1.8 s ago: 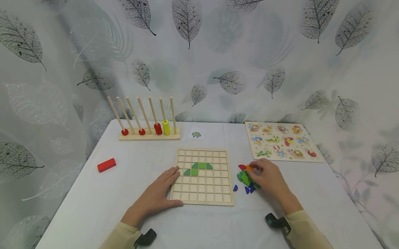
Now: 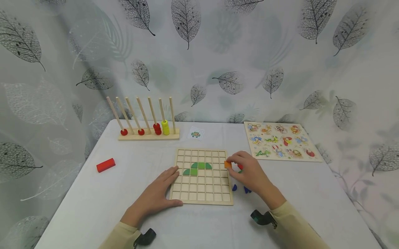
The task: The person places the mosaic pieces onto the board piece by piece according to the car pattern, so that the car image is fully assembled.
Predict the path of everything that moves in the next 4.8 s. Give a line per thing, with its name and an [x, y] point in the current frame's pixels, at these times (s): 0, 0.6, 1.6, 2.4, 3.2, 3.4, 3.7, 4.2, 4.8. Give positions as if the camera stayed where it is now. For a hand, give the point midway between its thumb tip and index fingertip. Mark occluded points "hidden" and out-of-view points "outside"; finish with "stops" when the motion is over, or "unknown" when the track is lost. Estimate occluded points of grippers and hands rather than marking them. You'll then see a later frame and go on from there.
orange square mosaic tile: [228, 165] [221, 164] [211, 164] [203, 168] [201, 171] stops
right hand: [229, 166] [223, 166] [211, 166] [204, 169] [202, 173] stops

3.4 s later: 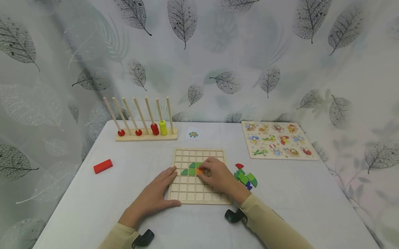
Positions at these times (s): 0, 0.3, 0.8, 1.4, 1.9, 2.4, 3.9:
right hand: [200, 173] [200, 174] [200, 173] [201, 173] [201, 172] [208, 169] [236, 158]

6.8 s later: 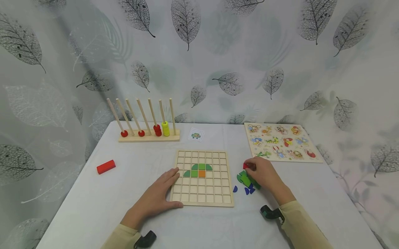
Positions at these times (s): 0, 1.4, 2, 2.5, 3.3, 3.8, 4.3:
red quarter-circle mosaic tile: [246, 166] [241, 162] [237, 162] [234, 162] [225, 164] [221, 166] [218, 166]
right hand: [246, 168] [242, 164] [238, 164] [235, 165] [226, 167] [223, 167] [219, 168]

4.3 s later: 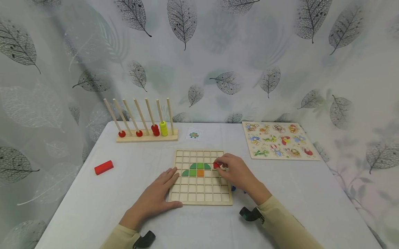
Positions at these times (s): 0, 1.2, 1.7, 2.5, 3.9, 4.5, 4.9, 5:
red quarter-circle mosaic tile: [216, 165] [208, 172] stops
right hand: [217, 168] [209, 174] [207, 175] [208, 175] [224, 165] [232, 163] [238, 161] [240, 161]

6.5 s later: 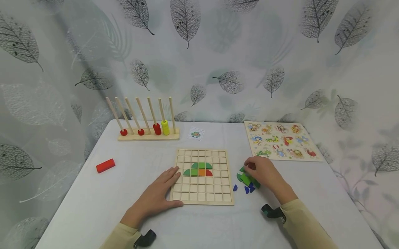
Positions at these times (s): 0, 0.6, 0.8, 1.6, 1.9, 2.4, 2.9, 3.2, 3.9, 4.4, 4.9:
dark green quarter-circle mosaic tile: [243, 169] [243, 168] [243, 167] [245, 165] [245, 165] [244, 164] [241, 162] [239, 163] [233, 164] [228, 165] [224, 167]
right hand: [246, 168] [243, 169] [244, 168] [246, 167] [246, 167] [245, 166] [242, 165] [239, 165] [233, 167] [229, 167] [224, 169]

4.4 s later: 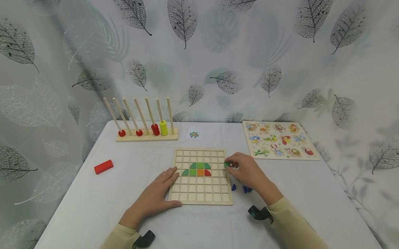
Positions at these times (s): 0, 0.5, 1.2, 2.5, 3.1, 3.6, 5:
dark green quarter-circle mosaic tile: [226, 165] [222, 167] [217, 168] [214, 172] stops
right hand: [227, 167] [222, 169] [217, 171] [215, 174] [225, 166] [234, 163] [236, 176]

